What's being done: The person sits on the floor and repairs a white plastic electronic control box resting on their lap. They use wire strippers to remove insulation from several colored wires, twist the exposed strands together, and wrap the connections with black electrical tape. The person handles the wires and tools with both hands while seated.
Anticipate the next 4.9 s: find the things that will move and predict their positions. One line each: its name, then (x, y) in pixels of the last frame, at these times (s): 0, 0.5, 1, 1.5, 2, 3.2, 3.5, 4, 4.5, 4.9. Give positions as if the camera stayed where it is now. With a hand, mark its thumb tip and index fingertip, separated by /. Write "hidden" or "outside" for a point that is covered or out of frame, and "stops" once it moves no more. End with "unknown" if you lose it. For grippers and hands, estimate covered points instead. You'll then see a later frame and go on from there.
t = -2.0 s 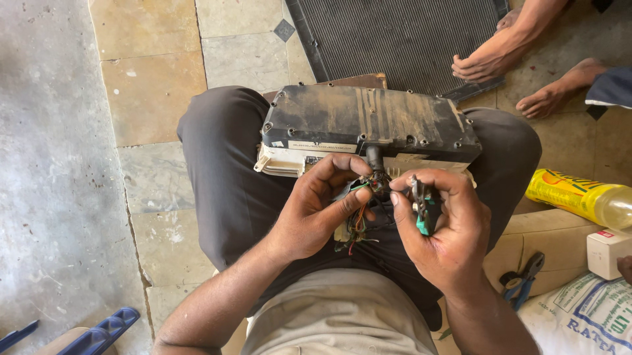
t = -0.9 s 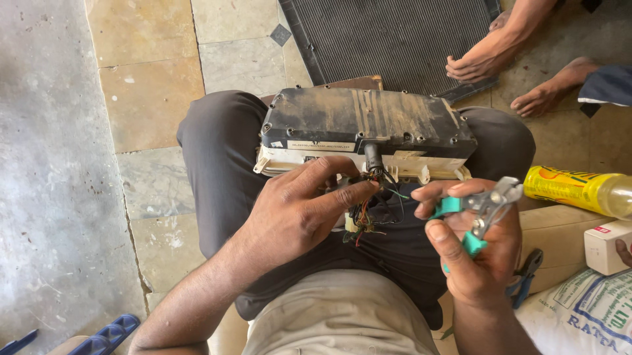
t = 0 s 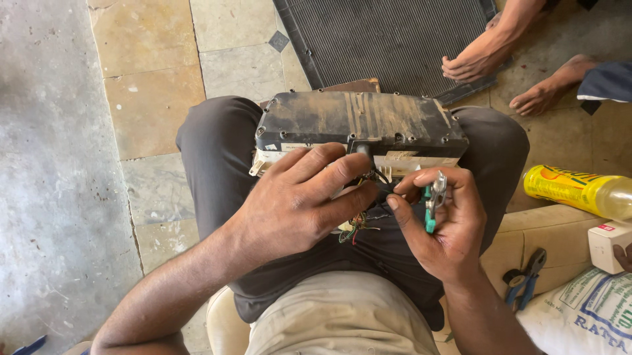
green-handled wire strippers: (433, 200) (447, 208) (412, 205) (422, 208) (456, 187) (402, 205) (403, 207) (404, 207) (405, 203) (399, 202)
left hand: (357, 209)/(375, 188) (378, 191)/(384, 174) (376, 192)/(369, 175) (363, 182)/(370, 163) (368, 188)/(374, 176) (374, 186)/(370, 171) (380, 195)/(370, 172) (380, 193)/(372, 169) (385, 187)/(365, 176) (385, 186)/(360, 179)
right hand: (393, 200)/(421, 180) (404, 204)/(432, 184) (382, 191)/(409, 178) (384, 204)/(410, 188) (417, 198)/(439, 167) (388, 216)/(392, 184) (396, 237)/(390, 196) (398, 236)/(390, 195) (396, 233)/(394, 190) (388, 233)/(391, 188)

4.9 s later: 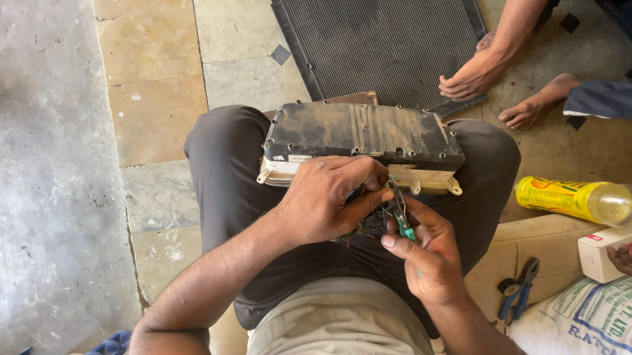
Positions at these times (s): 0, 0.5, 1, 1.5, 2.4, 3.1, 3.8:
green-handled wire strippers: (400, 212) (513, 218) (525, 254) (485, 250) hidden hidden hidden
black and white control box with wire harness: (361, 143) (361, 145) (396, 157) (396, 157) (371, 152) (368, 151) (363, 154)
left hand: (390, 197)/(366, 190) (391, 204)/(385, 180) (369, 257)/(355, 252) (343, 229)/(334, 204) (374, 306)/(381, 268) (368, 305)/(382, 264) (356, 267)/(356, 230)
right hand: (390, 243)/(392, 198) (505, 239)/(552, 169) (508, 243)/(543, 241) (475, 251)/(501, 245) (401, 269)/(414, 257) (400, 272)/(413, 264) (423, 250)/(435, 245)

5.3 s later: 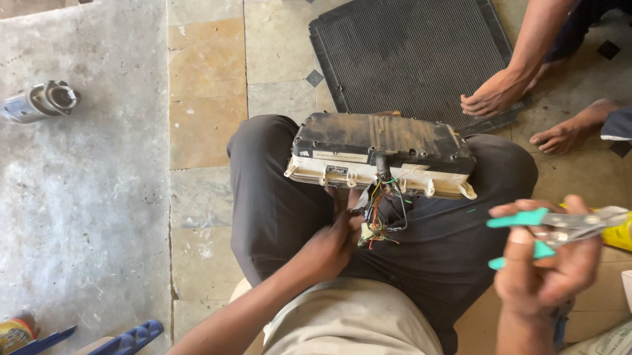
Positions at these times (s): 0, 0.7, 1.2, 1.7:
green-handled wire strippers: (548, 231) (394, 265) (392, 263) (406, 271)
left hand: (358, 236)/(359, 215) (361, 249)/(358, 240) (366, 249)/(359, 241) (379, 263)/(369, 243)
right hand: (522, 240)/(562, 212) (380, 272)/(387, 227) (377, 276)/(384, 227) (406, 302)/(396, 252)

